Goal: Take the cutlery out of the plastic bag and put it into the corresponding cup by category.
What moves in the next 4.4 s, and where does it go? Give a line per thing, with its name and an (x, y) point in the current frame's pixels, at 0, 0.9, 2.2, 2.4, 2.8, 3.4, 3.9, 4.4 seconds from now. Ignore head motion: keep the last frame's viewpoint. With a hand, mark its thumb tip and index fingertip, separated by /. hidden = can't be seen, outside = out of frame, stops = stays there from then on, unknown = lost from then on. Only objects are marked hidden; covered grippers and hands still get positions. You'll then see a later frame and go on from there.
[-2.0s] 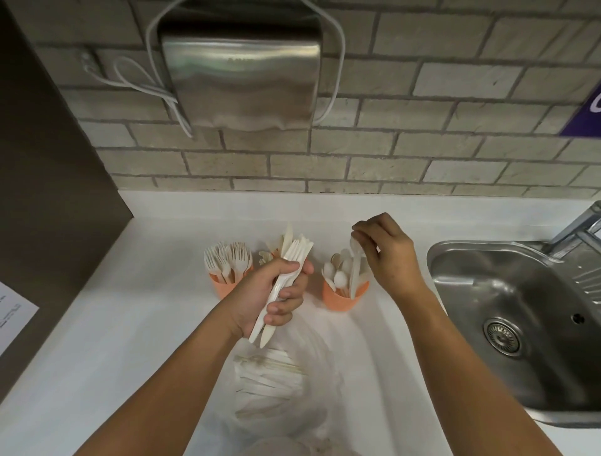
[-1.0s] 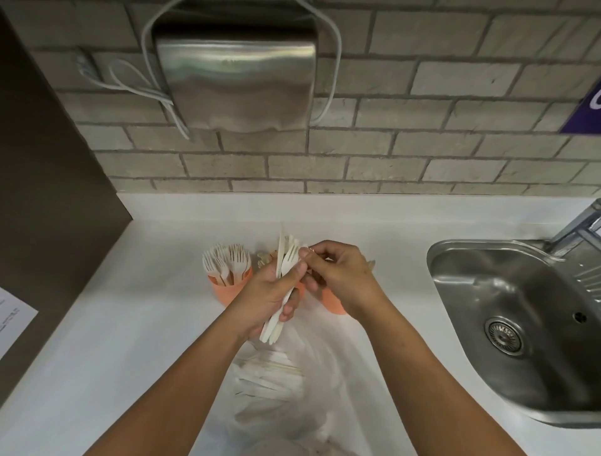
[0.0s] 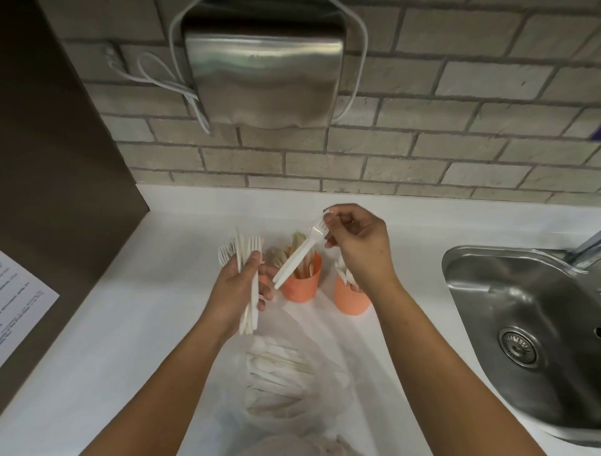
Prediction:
bunch of plastic forks and knives: (250, 282) (212, 288) (201, 295) (209, 291) (223, 285) (250, 281) stops
white plastic fork: hidden hidden (250, 239) (245, 259) hidden hidden hidden hidden
cream plastic knife: hidden hidden hidden hidden (233, 274) (271, 270) (288, 250) (325, 227)
left hand: (258, 252)/(266, 261) (218, 256)/(232, 262) (197, 263)/(209, 273) (211, 260)/(220, 266) (233, 252)/(240, 269) (273, 249)/(288, 262) (271, 246)/(286, 265) (258, 252)/(271, 258)
right hand: (331, 219)/(327, 217) (255, 256)/(249, 253) (268, 210)/(260, 209) (253, 247)/(249, 249) (235, 242)/(240, 240) (279, 236)/(276, 232) (307, 218)/(305, 221) (335, 203)/(328, 191)

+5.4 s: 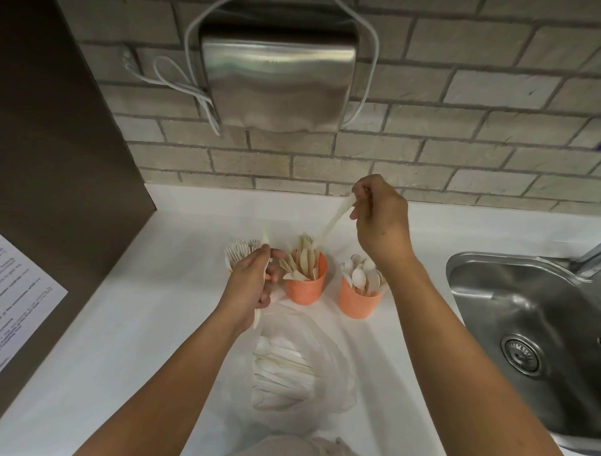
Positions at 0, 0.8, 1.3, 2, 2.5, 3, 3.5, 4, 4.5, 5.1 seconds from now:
clear plastic bag: (286, 373) (286, 373) (286, 373) (286, 373) (280, 378) (257, 392) (254, 400) (254, 386) (284, 374) (284, 374)
cream plastic knife: hidden (293, 254) (332, 222) (304, 255) hidden hidden hidden hidden hidden hidden
bunch of white plastic spoons: hidden hidden hidden hidden hidden hidden (253, 368) (265, 342) (285, 312) (310, 311)
left hand: (266, 247)/(284, 256) (293, 253)/(306, 271) (290, 273)/(288, 258) (289, 263)/(288, 252) (262, 382)/(261, 363) (239, 403)/(238, 332) (240, 403)/(244, 330) (231, 403)/(246, 332) (279, 318)/(279, 297) (301, 298)/(296, 290)
right hand: (367, 194)/(356, 198) (297, 228)/(294, 226) (353, 189)/(344, 195) (315, 255)/(301, 237) (289, 345)/(275, 349) (258, 391)/(267, 350) (274, 384)/(269, 372) (268, 357)/(248, 340) (265, 340)/(267, 343) (290, 330)/(300, 338)

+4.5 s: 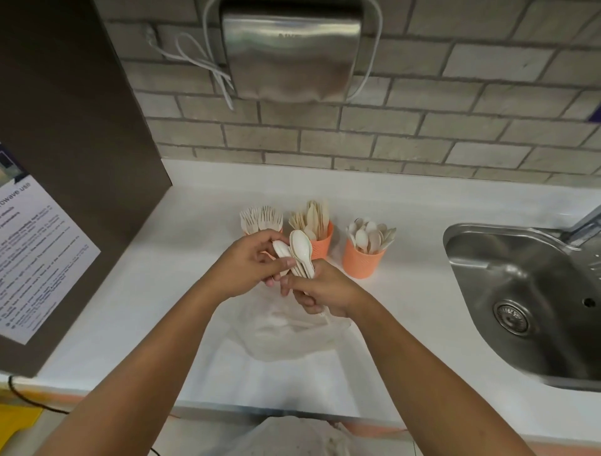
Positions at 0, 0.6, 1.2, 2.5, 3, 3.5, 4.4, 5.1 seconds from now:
bunch of white plastic spoons: (298, 259) (319, 257) (318, 253) (302, 235) (284, 219) (314, 219) (314, 221) (319, 226)
white plastic spoon: hidden hidden hidden hidden hidden (328, 199) (364, 216) (375, 228)
left hand: (293, 262)/(292, 246) (311, 246)/(307, 239) (288, 220)/(288, 218) (297, 202)/(294, 199) (289, 202)/(301, 216) (327, 211)/(332, 234) (323, 216)/(335, 225) (327, 222)/(330, 219)
right hand: (281, 281)/(282, 286) (302, 273)/(311, 280) (299, 276)/(317, 281) (300, 221)/(289, 243) (298, 224)/(293, 252) (337, 188)/(331, 198) (392, 181)/(384, 174) (389, 218)/(382, 214)

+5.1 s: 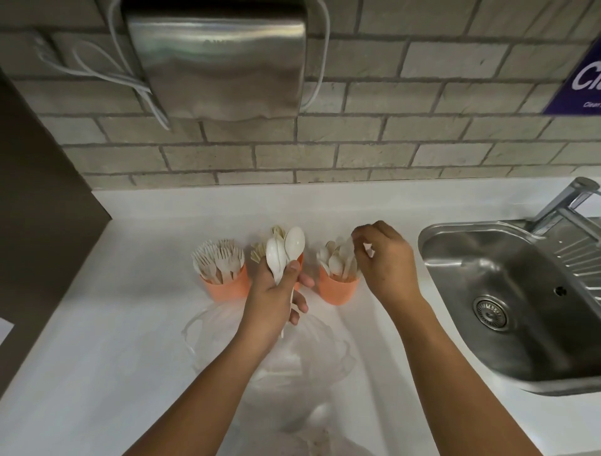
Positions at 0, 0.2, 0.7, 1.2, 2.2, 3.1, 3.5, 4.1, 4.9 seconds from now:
bunch of white plastic spoons: (285, 265) (288, 269) (287, 271) (291, 276) (288, 283) (293, 274) (296, 289) (306, 306) (338, 310)
white plastic spoon: hidden hidden (328, 255) (351, 256) hidden hidden hidden hidden hidden
white plastic spoon: hidden hidden hidden hidden hidden hidden (310, 291) (357, 260) hidden
left hand: (294, 260)/(297, 255) (304, 263)/(306, 259) (303, 262)/(311, 263) (304, 274)/(313, 274) (289, 277)/(303, 276) (303, 273)/(310, 279) (291, 291)/(305, 295) (309, 312)/(315, 315) (345, 316)/(346, 310)
right hand: (363, 243)/(355, 239) (349, 251)/(346, 252) (355, 217)/(348, 209) (364, 246)/(356, 235) (378, 229)/(366, 212) (302, 257)/(303, 248) (322, 270)/(316, 264) (367, 243)/(357, 240) (355, 289)/(345, 294)

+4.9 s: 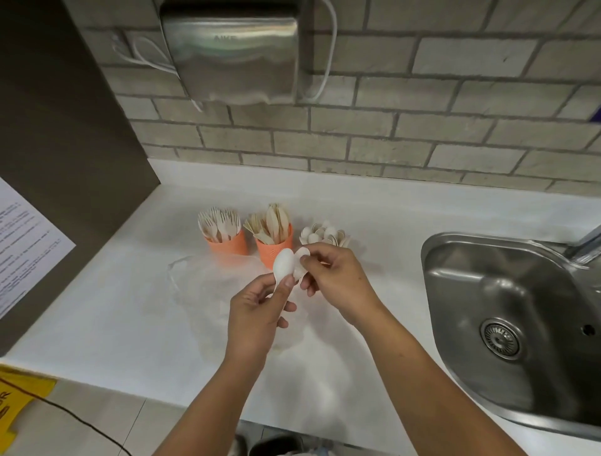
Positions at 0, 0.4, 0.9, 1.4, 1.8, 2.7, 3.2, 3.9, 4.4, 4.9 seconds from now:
clear plastic bag: (239, 308) (239, 308) (239, 308) (239, 308) (239, 308) (231, 317) (208, 335) (210, 333) (214, 332) (225, 320)
white plastic spoon: (300, 265) (333, 227) (322, 241) hidden hidden hidden hidden hidden hidden hidden
white plastic spoon: hidden (268, 278) (274, 258) (301, 245) (339, 210) hidden hidden hidden hidden hidden
bunch of mixed plastic cutlery: hidden hidden hidden hidden hidden hidden hidden hidden (225, 315) (250, 301)
left hand: (288, 278)/(292, 274) (264, 284)/(279, 277) (269, 267)/(273, 260) (282, 269)/(282, 257) (262, 272)/(262, 264) (222, 344)/(231, 308) (176, 401)/(218, 307) (197, 368)/(212, 303) (207, 295)/(218, 293) (211, 287)/(220, 287)
right hand: (306, 258)/(296, 261) (357, 207)/(349, 203) (328, 236)/(324, 236) (321, 227)/(316, 215) (358, 194)/(349, 192) (241, 331)/(241, 316) (208, 352)/(226, 323) (224, 349)/(225, 318) (236, 325)/(237, 322) (246, 305)/(243, 292)

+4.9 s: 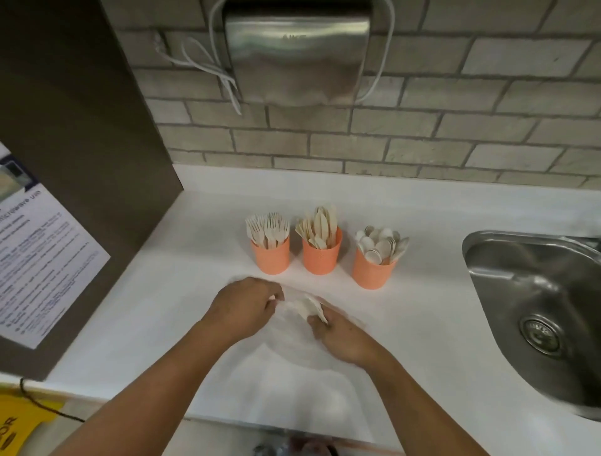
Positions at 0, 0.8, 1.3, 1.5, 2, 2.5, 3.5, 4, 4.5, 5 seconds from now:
clear plastic bag: (296, 329) (309, 330) (303, 331) (304, 330) (299, 322) (291, 319) (285, 322) stops
bunch of mixed plastic cutlery: (312, 308) (332, 299) (324, 300) (327, 297) (327, 289) (302, 288) (333, 274) (369, 255) (368, 243) (350, 245)
cream plastic knife: hidden hidden hidden hidden hidden hidden (318, 263) (309, 220) (322, 218) hidden
left hand: (275, 295)/(281, 295) (289, 285)/(299, 285) (301, 297)/(290, 289) (293, 291)/(294, 282) (297, 289)/(294, 292) (285, 274)/(288, 286) (302, 246)/(301, 238) (289, 188)/(287, 179) (322, 201)/(324, 197) (335, 206)/(339, 195)
right hand: (310, 312)/(301, 299) (320, 291)/(316, 301) (310, 291)/(301, 297) (315, 288)/(307, 293) (317, 287)/(309, 289) (297, 294)/(294, 281) (320, 257)/(313, 259) (364, 239)/(352, 249) (361, 233)/(363, 233) (343, 236)/(329, 235)

